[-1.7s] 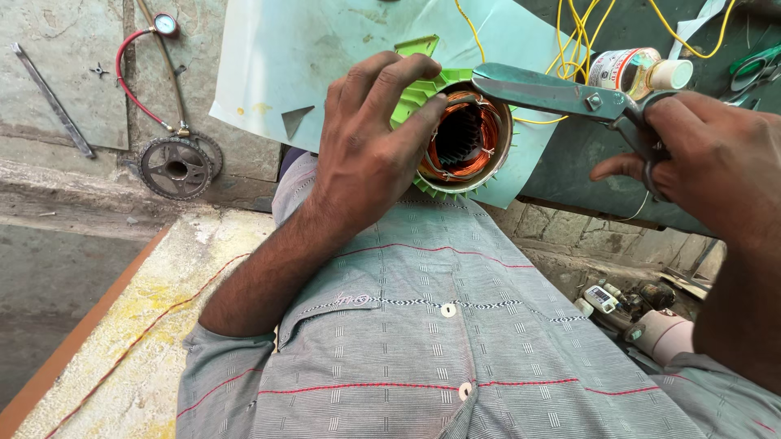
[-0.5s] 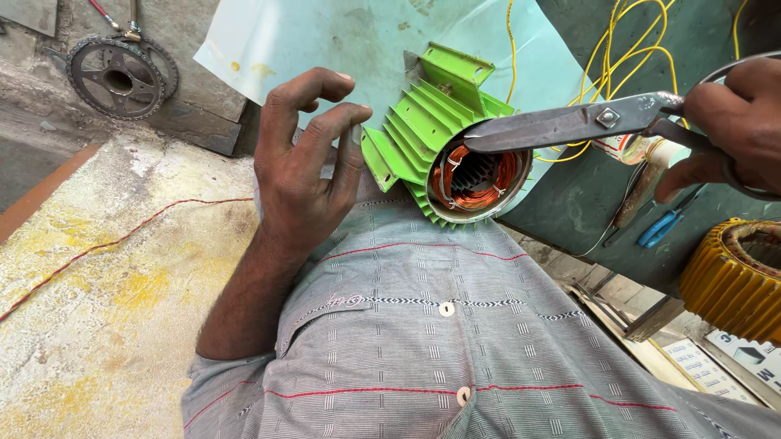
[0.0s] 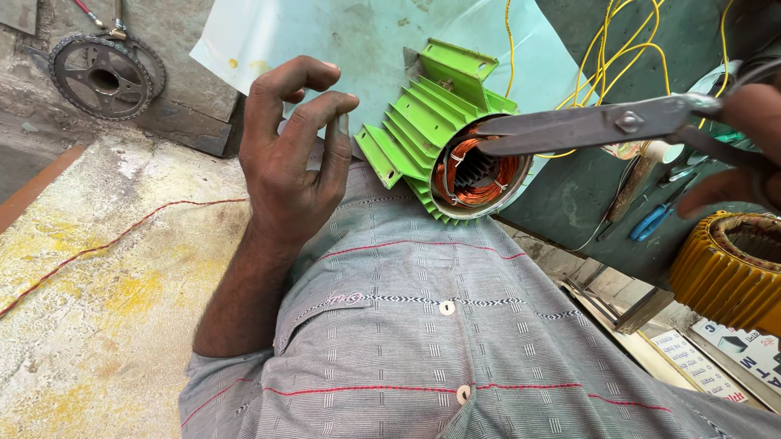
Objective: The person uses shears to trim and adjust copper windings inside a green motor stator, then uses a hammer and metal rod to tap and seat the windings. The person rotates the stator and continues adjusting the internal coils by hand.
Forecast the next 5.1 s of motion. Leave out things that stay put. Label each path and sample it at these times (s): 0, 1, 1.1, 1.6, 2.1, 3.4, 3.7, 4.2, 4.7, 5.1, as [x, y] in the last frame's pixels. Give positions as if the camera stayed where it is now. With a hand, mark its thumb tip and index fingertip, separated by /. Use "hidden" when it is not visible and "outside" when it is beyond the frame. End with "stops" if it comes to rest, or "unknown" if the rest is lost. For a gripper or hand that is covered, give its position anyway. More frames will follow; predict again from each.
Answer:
large metal shears: [627, 122] [542, 231] [525, 230] [483, 193] [550, 220] [484, 244] [481, 244] [485, 241] [510, 246] [492, 236]
green motor stator with copper windings: [459, 146] [471, 203] [472, 205] [482, 222] [538, 221] stops
left hand: [343, 115]/[347, 101] [462, 171]/[468, 170] [460, 169]/[464, 170] [437, 165]/[475, 114] [390, 196]/[404, 180] [387, 172]/[398, 164] [387, 173]/[400, 164] [389, 175]/[400, 166] [414, 210]/[446, 186] [430, 216]/[458, 198]
right hand: [687, 199]/[712, 144] [492, 276]/[532, 271] [473, 271]/[508, 263] [422, 218]/[446, 219] [501, 223]/[543, 235] [454, 277]/[495, 296] [461, 275]/[488, 298] [449, 279]/[494, 300] [452, 276]/[485, 291] [439, 273]/[474, 285]

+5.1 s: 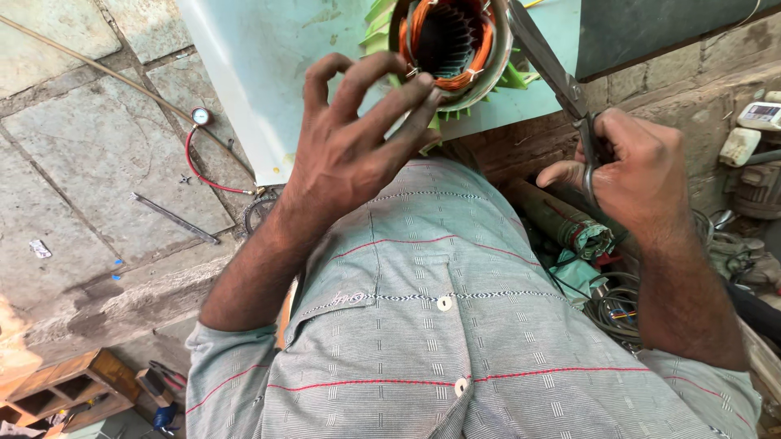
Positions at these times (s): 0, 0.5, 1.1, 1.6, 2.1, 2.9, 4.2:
large metal shears: [570, 93] [554, 90] [535, 77] [531, 69] [530, 70] [532, 65] [529, 71]
green motor stator with copper windings: [447, 51] [447, 51] [360, 106] [364, 101] [372, 99] [374, 104] [390, 110]
left hand: [430, 141]/[430, 103] [363, 120]/[354, 99] [322, 119]/[311, 100] [336, 111]/[307, 91] [326, 113]/[322, 96] [331, 106]/[303, 87] [351, 108]/[354, 77]
right hand: [540, 182]/[602, 161] [522, 168]/[573, 144] [500, 158]/[541, 134] [502, 149]/[543, 120] [500, 151]/[543, 122] [499, 149]/[542, 122] [499, 154]/[538, 128]

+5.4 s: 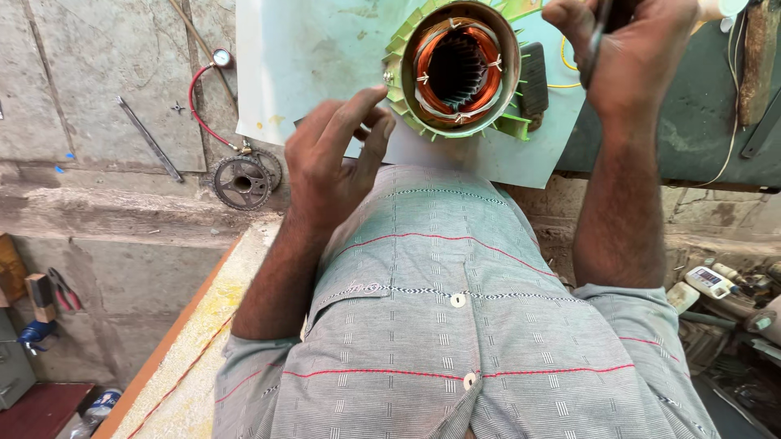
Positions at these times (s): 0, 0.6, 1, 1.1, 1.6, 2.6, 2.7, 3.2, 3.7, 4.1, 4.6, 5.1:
large metal shears: [598, 30] [650, 94] [654, 128] [649, 131] [635, 140] [539, 205] [534, 208] [521, 242] [506, 262] [505, 267] [491, 259] [481, 247]
green motor stator with copper windings: [458, 69] [469, 72] [470, 78] [468, 79] [478, 83] stops
left hand: [391, 120]/[385, 90] [423, 88]/[406, 83] [400, 105]/[376, 98] [410, 99]/[400, 96] [422, 111]/[419, 97] [383, 14]/[385, 4] [385, 27]/[391, 10] [376, 38]/[387, 17] [365, 37]/[375, 15] [366, 33]/[376, 9] [361, 31]/[371, 4] [358, 30]/[371, 3]
right hand: [553, 12]/[582, 22] [586, 115]/[619, 127] [592, 148]/[618, 158] [589, 151]/[615, 160] [571, 180]/[593, 184] [571, 276]/[560, 267] [578, 273]/[565, 271] [571, 309]/[577, 321] [539, 333]/[566, 352] [511, 337]/[543, 360] [483, 324]/[521, 352] [472, 304]/[508, 346]

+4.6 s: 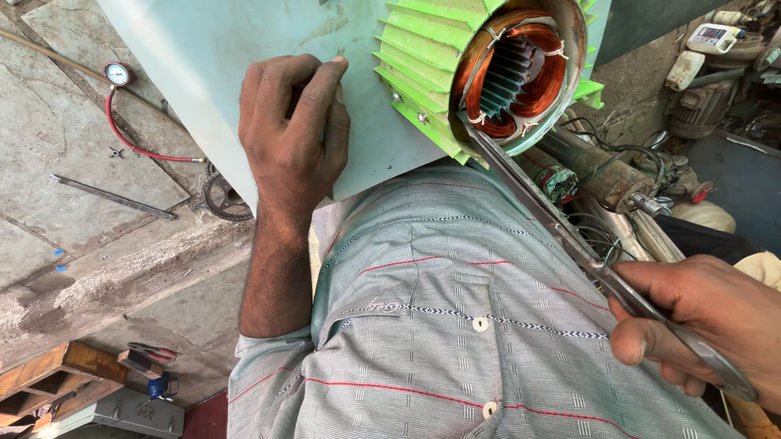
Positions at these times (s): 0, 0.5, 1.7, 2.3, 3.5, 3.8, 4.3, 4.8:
large metal shears: [574, 244] [564, 245] [593, 229] [639, 134] [593, 26] [654, 45] [597, 94] [603, 102]
green motor stator with copper windings: [497, 73] [497, 73] [497, 73] [497, 73] [499, 129] [523, 140] [544, 143] [567, 142]
left hand: [333, 91]/[337, 63] [330, 92]/[336, 63] [331, 88]/[338, 57] [409, 107]/[421, 78] [460, 181]/[455, 173] [545, 125]/[562, 107] [538, 95]/[567, 83] [511, 87]/[530, 89]
right hand: [611, 336]/[641, 322] [599, 330]/[633, 331] [649, 352]/[654, 299] [592, 201]/[644, 183] outside/[576, 6] [593, 79]/[630, 65] [584, 167]/[645, 145] [589, 175]/[669, 149]

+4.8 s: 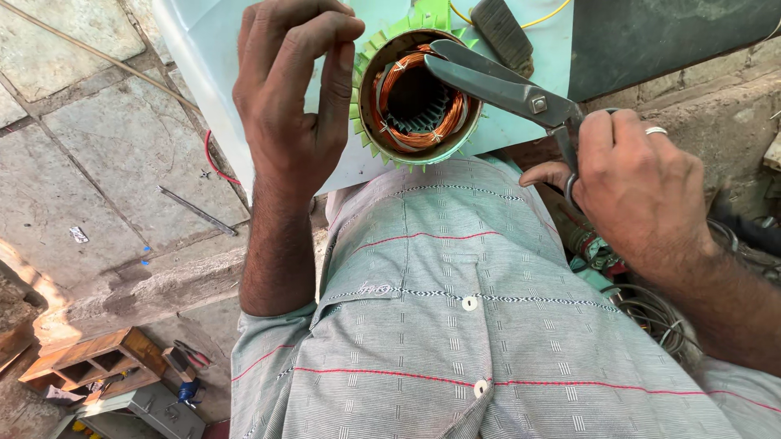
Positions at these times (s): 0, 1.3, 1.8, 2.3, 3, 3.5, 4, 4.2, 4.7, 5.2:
large metal shears: [538, 104] [583, 91] [586, 96] [585, 90] [582, 78] [563, 26] outside outside outside outside
green motor stator with copper windings: [416, 94] [425, 106] [434, 114] [429, 115] [438, 102] [423, 90] [416, 69] [421, 64] [431, 59] [428, 65]
left hand: [352, 35]/[351, 29] [421, 127]/[437, 74] [451, 136]/[447, 85] [455, 143]/[451, 74] [469, 122]/[463, 114] [400, 106]/[372, 71] [438, 108]/[422, 95] [449, 103]/[432, 89] [456, 98]/[439, 85] [438, 113]/[430, 97]
right hand: [529, 179]/[611, 156] [539, 166]/[584, 153] [544, 160]/[578, 158] [540, 153]/[581, 153] [550, 160]/[600, 139] [602, 12]/outside outside outside outside outside

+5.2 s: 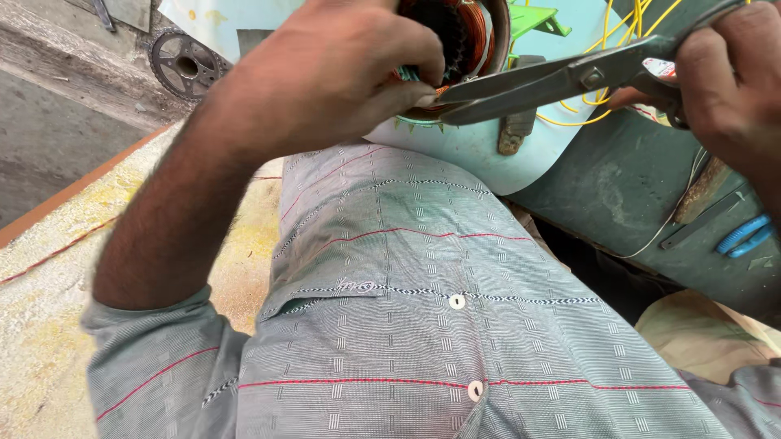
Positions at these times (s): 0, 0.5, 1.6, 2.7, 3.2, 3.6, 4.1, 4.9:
large metal shears: [591, 77] [574, 55] [725, 63] [561, 115] [569, 132] stops
green motor stator with copper windings: [447, 51] [425, 45] [439, 56] [442, 84] [444, 116] [447, 121] [448, 125] [471, 142]
left hand: [421, 102]/[425, 81] [285, 73]/[281, 56] [419, 159]/[431, 107] [443, 64]/outside [449, 104]/[473, 89] [449, 110]/[477, 94] [450, 104]/[475, 94] [422, 131]/[456, 107]
right hand: [641, 88]/[696, 53] [627, 66]/[701, 43] [618, 150]/[678, 118] [528, 173]/[565, 163] [459, 167]/[483, 148] [469, 173]/[471, 179] [468, 173]/[486, 166] [490, 189]/[538, 162]

